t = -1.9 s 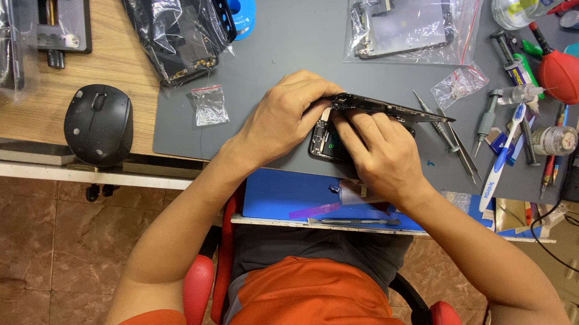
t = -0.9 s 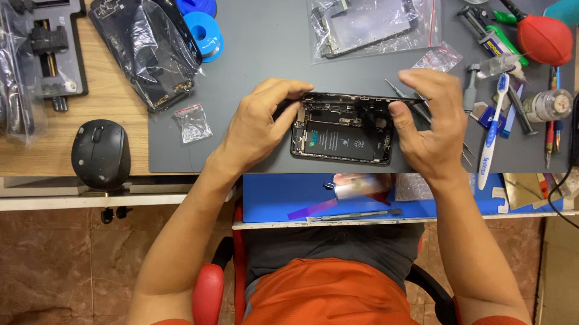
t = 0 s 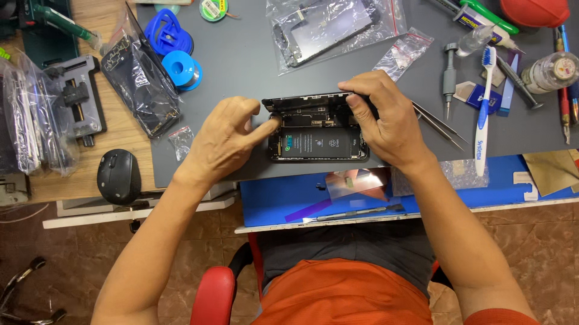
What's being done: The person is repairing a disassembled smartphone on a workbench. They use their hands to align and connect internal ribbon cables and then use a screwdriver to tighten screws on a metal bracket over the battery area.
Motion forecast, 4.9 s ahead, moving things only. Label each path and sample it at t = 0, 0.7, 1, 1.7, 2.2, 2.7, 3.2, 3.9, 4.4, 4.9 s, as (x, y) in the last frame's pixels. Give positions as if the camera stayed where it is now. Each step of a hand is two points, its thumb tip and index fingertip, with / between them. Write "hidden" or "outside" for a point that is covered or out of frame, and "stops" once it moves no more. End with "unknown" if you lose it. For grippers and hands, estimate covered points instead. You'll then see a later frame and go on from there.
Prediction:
left hand: (248, 117)/(272, 123) (244, 124)/(275, 125) (253, 130)/(274, 125) (299, 145)/(283, 122) (297, 143)/(281, 119) (294, 144)/(280, 124) (294, 145)/(280, 121) (259, 129)/(248, 110) (264, 95)/(279, 87) (266, 91)/(282, 86)
right hand: (352, 96)/(343, 87) (351, 93)/(341, 85) (351, 95)/(342, 86) (352, 94)/(341, 84) (352, 97)/(343, 87) (353, 96)/(345, 88) (354, 97)/(345, 90) (353, 96)/(345, 78) (358, 91)/(353, 77) (381, 100)/(385, 79)

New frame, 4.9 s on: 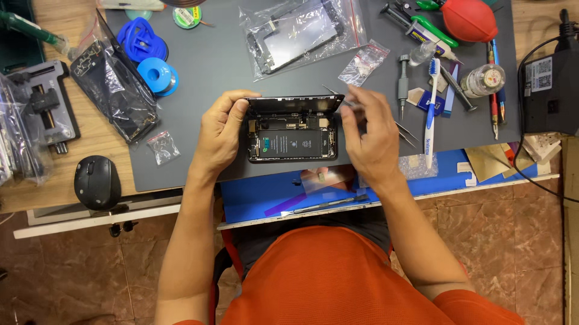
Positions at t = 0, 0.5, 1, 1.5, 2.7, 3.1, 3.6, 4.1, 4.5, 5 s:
opened black smartphone: (293, 131) (286, 129) (279, 128) (278, 128) stops
small clear zip bag: (356, 70) (356, 70) (356, 70) (356, 70) (356, 72) (350, 96) (341, 125) (339, 110) (340, 102) (343, 98)
small clear zip bag: (373, 54) (373, 54) (375, 52) hidden hidden hidden (418, 77) stops
left hand: (242, 99)/(257, 93) (234, 102)/(249, 98) (223, 106)/(237, 100) (225, 108)/(239, 104) (216, 106)/(232, 100) stops
right hand: (345, 107)/(347, 89) (313, 150)/(328, 121) (372, 62)/(381, 67) (364, 69)/(377, 56) (362, 67)/(364, 54) (352, 80)/(347, 52) (327, 111)/(336, 114) (335, 96)/(337, 101) (345, 112)/(342, 79) (357, 90)/(352, 86)

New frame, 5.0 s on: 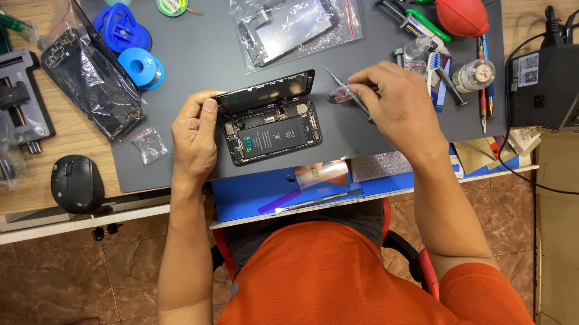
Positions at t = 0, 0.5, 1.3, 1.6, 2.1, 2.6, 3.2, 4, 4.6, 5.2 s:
small clear zip bag: (342, 94) (343, 79) (336, 79) (356, 62) (373, 59) (382, 52) stops
larger silver metal bracket: hidden hidden hidden (328, 77) (328, 77) (328, 77) (328, 77) (322, 86) (286, 121) (272, 118)
tiny oblong metal bracket: hidden (334, 98) (334, 98) (334, 98) (334, 98) (334, 100) (359, 106) hidden hidden (362, 109)
thin metal screwdriver: (353, 97) (353, 97) (353, 97) (353, 97) (380, 87) (374, 75) stops
grey precision screwdriver: (399, 58) hidden hidden hidden (399, 60) (398, 72) stops
right hand: (355, 85)/(350, 81) (352, 75)/(341, 66) (345, 75)/(336, 67) (363, 60)/(359, 51) (379, 85)/(385, 72) (337, 95)/(339, 95) (361, 95)/(358, 94) (329, 85)/(337, 81) (296, 123)/(288, 115) (284, 118)/(281, 109)

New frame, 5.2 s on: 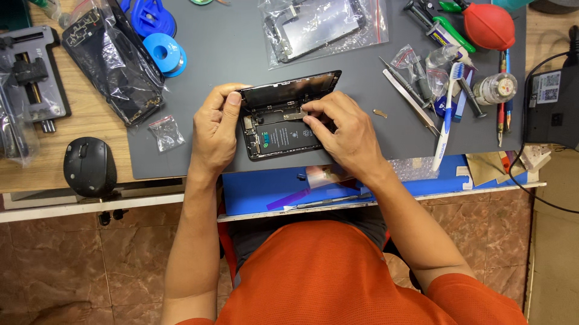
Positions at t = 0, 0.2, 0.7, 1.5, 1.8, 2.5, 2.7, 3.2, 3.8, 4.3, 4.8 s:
opened black smartphone: (289, 120) (290, 120) (290, 119) (303, 119) (303, 117) (298, 117) stops
left hand: (234, 92)/(250, 87) (234, 92)/(250, 87) (235, 93)/(246, 79) (289, 119)/(290, 104) (303, 134)/(299, 115) (302, 132)/(295, 113) (300, 129)/(293, 114) (294, 124)/(294, 116) stops
right hand: (305, 116)/(304, 108) (303, 116)/(300, 108) (299, 133)/(294, 121) (348, 86)/(335, 71) (346, 82)/(334, 68) (308, 119)/(313, 111) (307, 118)/(312, 112) (305, 137)/(302, 119) (305, 138)/(305, 112) (300, 138)/(301, 111) (301, 137)/(301, 109)

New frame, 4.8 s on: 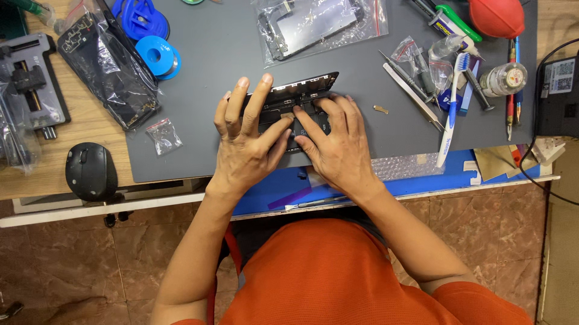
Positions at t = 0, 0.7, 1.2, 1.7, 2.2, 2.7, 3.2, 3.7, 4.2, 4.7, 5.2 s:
left hand: (289, 125)/(288, 120) (292, 124)/(288, 116) (280, 109)/(279, 100) (271, 86)/(279, 77) (269, 88)/(282, 74) (269, 119)/(280, 117) (273, 121)/(282, 115) (278, 120)/(286, 117) (277, 121)/(280, 119) (281, 122)/(284, 118) (285, 123)/(287, 117)
right hand: (297, 137)/(296, 108) (301, 138)/(298, 112) (298, 139)/(297, 110) (299, 137)/(297, 109) (298, 137)/(296, 109) (298, 139)/(297, 110) (296, 144)/(296, 112) (296, 144)/(293, 114) (294, 146)/(292, 114) (295, 145)/(293, 115) (377, 101)/(374, 92)

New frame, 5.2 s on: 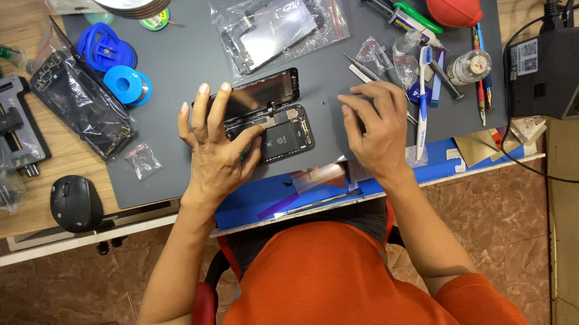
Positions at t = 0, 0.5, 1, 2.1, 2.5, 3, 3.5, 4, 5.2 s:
right hand: (345, 103)/(342, 95) (330, 114)/(333, 91) (334, 120)/(340, 93) (355, 103)/(357, 94) (327, 127)/(326, 106) (327, 131)/(328, 107) (324, 127)/(333, 101) (328, 128)/(336, 104) (336, 132)/(343, 111)

